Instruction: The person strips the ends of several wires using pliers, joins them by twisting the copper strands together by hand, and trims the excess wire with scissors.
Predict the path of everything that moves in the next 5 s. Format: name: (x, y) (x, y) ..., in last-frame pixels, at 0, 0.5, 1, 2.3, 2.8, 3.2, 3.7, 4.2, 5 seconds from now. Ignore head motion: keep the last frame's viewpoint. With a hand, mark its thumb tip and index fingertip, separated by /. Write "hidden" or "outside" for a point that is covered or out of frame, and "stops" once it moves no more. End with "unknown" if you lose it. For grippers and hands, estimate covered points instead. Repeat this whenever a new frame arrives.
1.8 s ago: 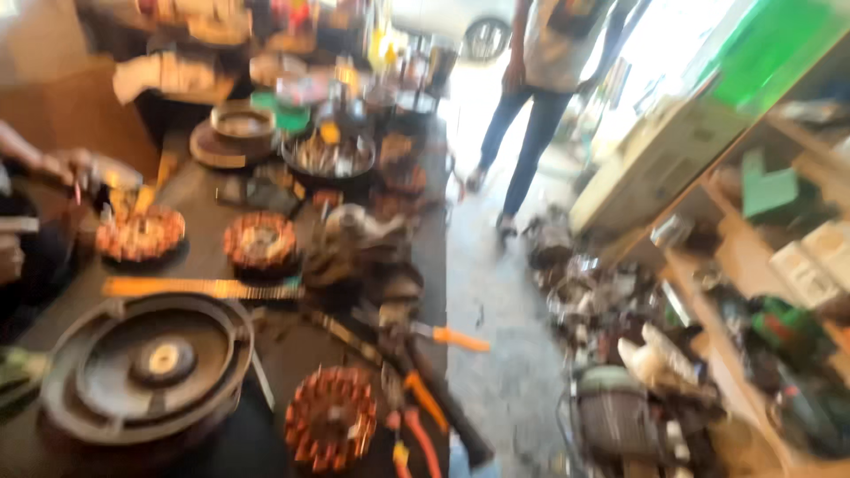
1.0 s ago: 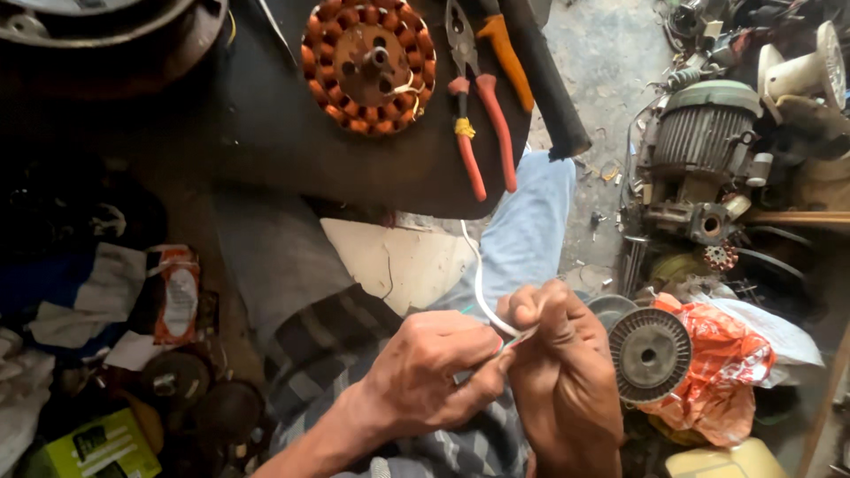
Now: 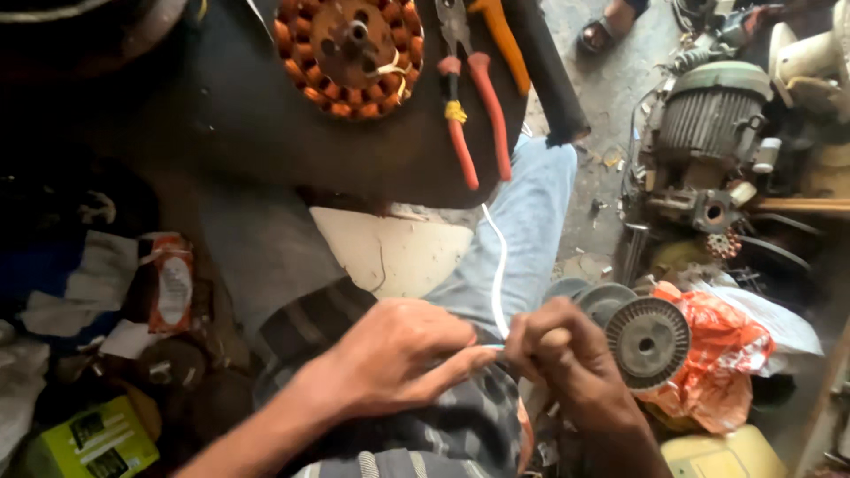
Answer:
white cable sheath: (499, 281) (454, 326) (472, 287) (438, 315) (445, 247) (429, 242) (480, 230) (473, 233) (464, 223)
thin red wires: (489, 348) (460, 419) (469, 383) (407, 407) (383, 295) (422, 277) (468, 266) (466, 264) (462, 257)
thin green wire: (491, 347) (460, 417) (441, 339) (424, 399) (380, 296) (420, 278) (433, 275) (455, 252) hidden
left hand: (491, 363)/(447, 363) (441, 446)/(391, 432) (462, 408)/(437, 413) (369, 440)/(363, 438) (300, 323)/(305, 330) (421, 292)/(418, 249) (389, 294)/(379, 300) (288, 261)/(290, 255) (471, 258)/(475, 256)
right hand: (554, 344)/(529, 342) (526, 420)/(515, 429) (530, 372)/(508, 390) (521, 406)/(535, 415) (546, 271)/(517, 290) (509, 262)/(486, 288) (607, 218)/(580, 239) (562, 223)/(542, 246) (524, 217)/(497, 242)

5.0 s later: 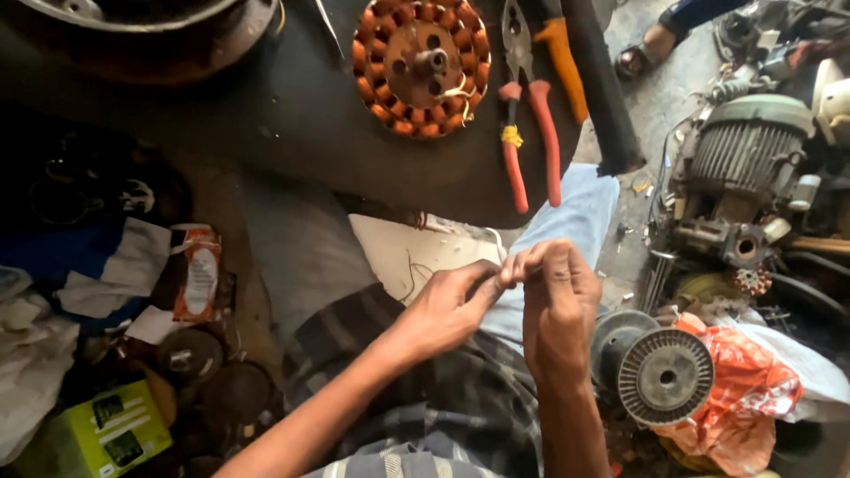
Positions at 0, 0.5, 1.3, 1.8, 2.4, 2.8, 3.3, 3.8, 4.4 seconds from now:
orange-handled metal snips: (558, 46) (558, 46) outside outside (513, 365) (474, 348) (470, 330) (471, 321) (499, 340)
white cable sheath: (498, 244) (474, 236) (455, 273) (416, 220) (437, 235) (433, 230) (439, 234) (452, 205) (473, 239)
thin red wires: (494, 279) hidden hidden hidden hidden (402, 232) (407, 230) (422, 231) hidden
left hand: (502, 280)/(505, 278) (494, 294)/(493, 302) (427, 281)/(421, 280) (396, 269)/(409, 265) (406, 253)/(408, 240) (395, 241)/(399, 230) (399, 242)/(400, 221) (419, 244)/(422, 228) (442, 263)/(450, 228)
right hand: (562, 245)/(532, 267) (552, 234)/(548, 268) (536, 67)/outside (560, 11)/outside (521, 411)/(514, 341) (472, 388)/(474, 333) (467, 374)/(474, 326) (468, 368)/(464, 321) (501, 391)/(500, 350)

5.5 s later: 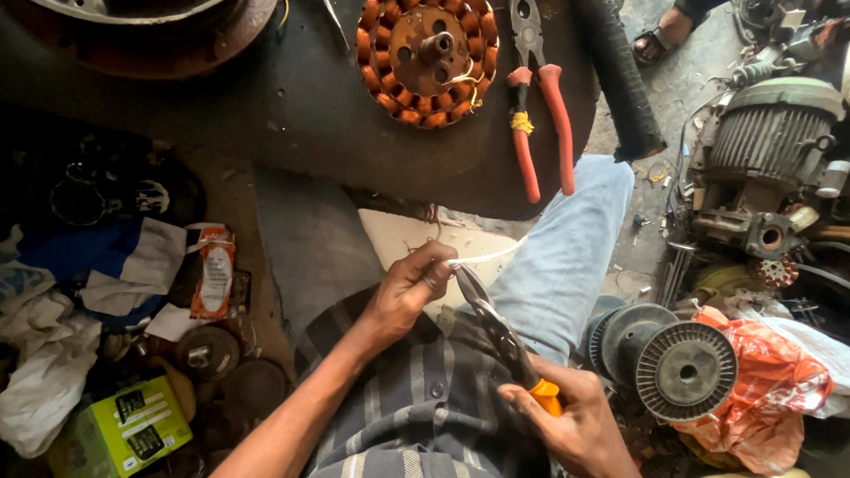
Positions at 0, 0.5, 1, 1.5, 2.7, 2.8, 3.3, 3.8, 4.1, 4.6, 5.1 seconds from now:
orange-handled metal snips: (507, 345) (509, 350) (599, 290) (739, 337) (556, 216) (562, 159) outside outside stops
white cable sheath: (489, 256) (496, 261) (518, 306) (581, 274) (601, 225) stops
thin red wires: hidden hidden hidden (434, 289) (440, 269) (438, 274) (450, 266) (463, 256) (472, 250) (486, 243) (554, 299)
thin green wire: hidden hidden hidden hidden hidden hidden hidden hidden hidden (491, 242) (582, 256)
left hand: (449, 268)/(456, 272) (454, 274)/(460, 272) (491, 313)/(499, 314) (438, 300)/(442, 297) (439, 278)/(447, 290) (435, 286)/(442, 298) (435, 250)/(437, 262) (460, 260)/(465, 264) (470, 277)/(475, 274) (374, 283)/(379, 292) (372, 303)/(380, 283)
right hand: (510, 393)/(511, 360) (511, 395)/(512, 376) (516, 319)/(532, 286) (651, 320)/(684, 306) (504, 280)/(552, 220) (513, 250)/(577, 159) outside (448, 266)/(449, 247) (489, 275)/(486, 258) (676, 196)/(657, 200) (593, 286)/(584, 283)

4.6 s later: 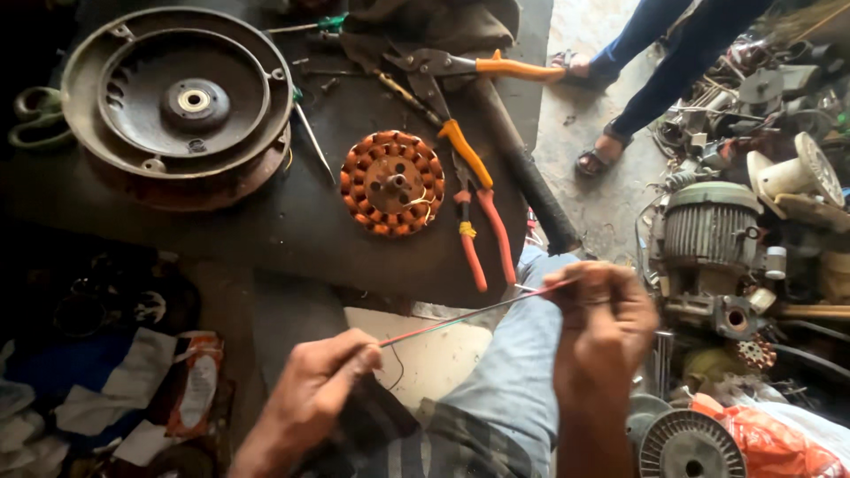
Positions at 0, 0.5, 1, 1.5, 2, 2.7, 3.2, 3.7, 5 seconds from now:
thin red wires: (458, 319) (516, 362) (586, 330) (450, 334) (453, 312) (439, 322) (474, 329) (491, 357) (299, 257)
thin green wire: (462, 317) (536, 326) (608, 334) (529, 320) (454, 305) (427, 289) (393, 268) hidden (360, 108)
left hand: (369, 356)/(373, 366) (368, 374)/(374, 357) (344, 361)/(352, 360) (442, 356)/(455, 349) (428, 353)/(448, 339) (425, 323)/(428, 313) (372, 224)/(378, 228) unknown
right hand: (595, 276)/(583, 280) (545, 350)/(537, 348) (740, 302)/(730, 315) (473, 312)/(468, 304) (440, 331)/(430, 325) (433, 345)/(428, 329) (500, 324)/(491, 319) (501, 354)/(490, 345) (521, 364)/(520, 355)

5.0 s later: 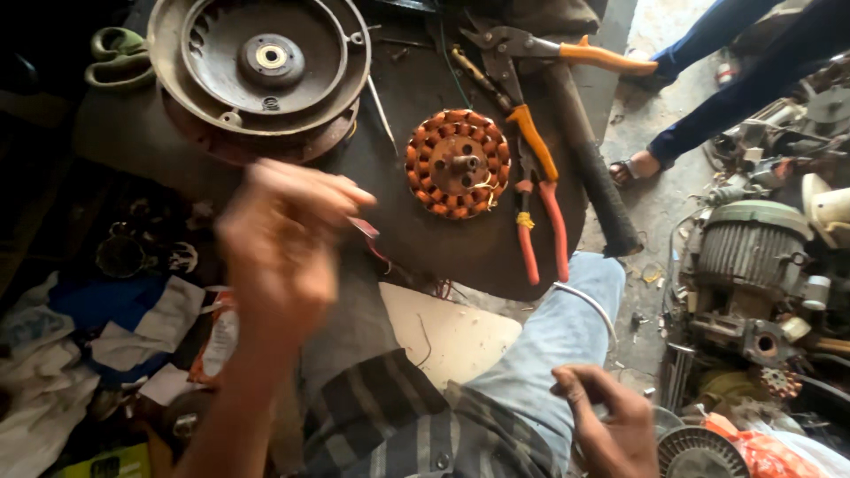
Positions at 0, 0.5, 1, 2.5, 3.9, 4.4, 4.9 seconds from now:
thin red wires: (368, 235) (427, 292) (354, 274) (395, 302) (354, 291) (354, 300) (460, 327)
left hand: (338, 202)/(333, 214) (368, 233)/(368, 245) (340, 255)/(336, 263) (345, 243)/(347, 244) (277, 201)/(287, 208) (269, 230)/(290, 231) (448, 321)/(454, 317)
right hand: (555, 368)/(553, 359) (485, 344)/(479, 348) (544, 372)/(550, 368) (520, 387)/(516, 373) (461, 389)/(455, 391) (464, 378)/(465, 376) (462, 349)/(467, 341)

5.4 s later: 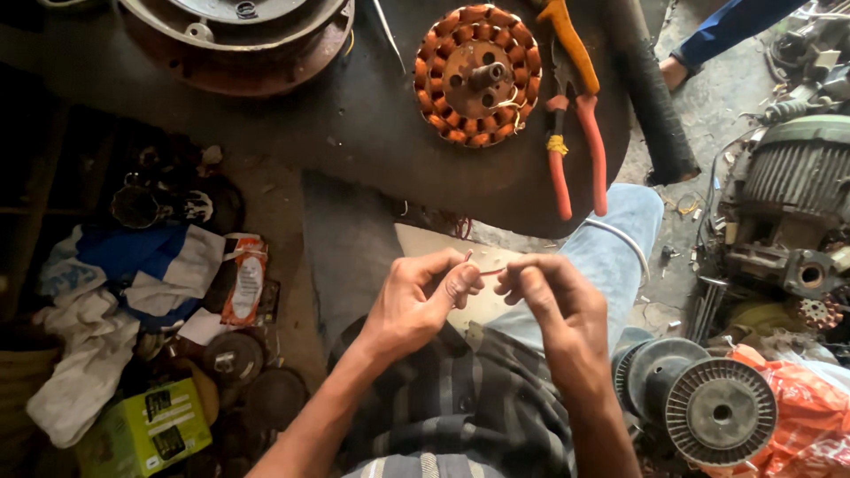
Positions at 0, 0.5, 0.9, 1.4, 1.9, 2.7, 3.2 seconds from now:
thin red wires: (486, 271) (487, 269) (489, 267) (484, 275) (490, 266) (481, 135) (478, 101)
left hand: (474, 269)/(478, 281) (479, 271)/(491, 279) (485, 276)/(491, 279) (480, 288)/(482, 295) (476, 288)/(490, 274) (493, 178)/(498, 207) (486, 146)/(510, 171)
right hand: (519, 277)/(509, 271) (505, 276)/(503, 267) (501, 279)/(499, 269) (495, 287)/(492, 271) (505, 266)/(505, 258) (492, 69)/(493, 55) (490, 59)/(488, 42)

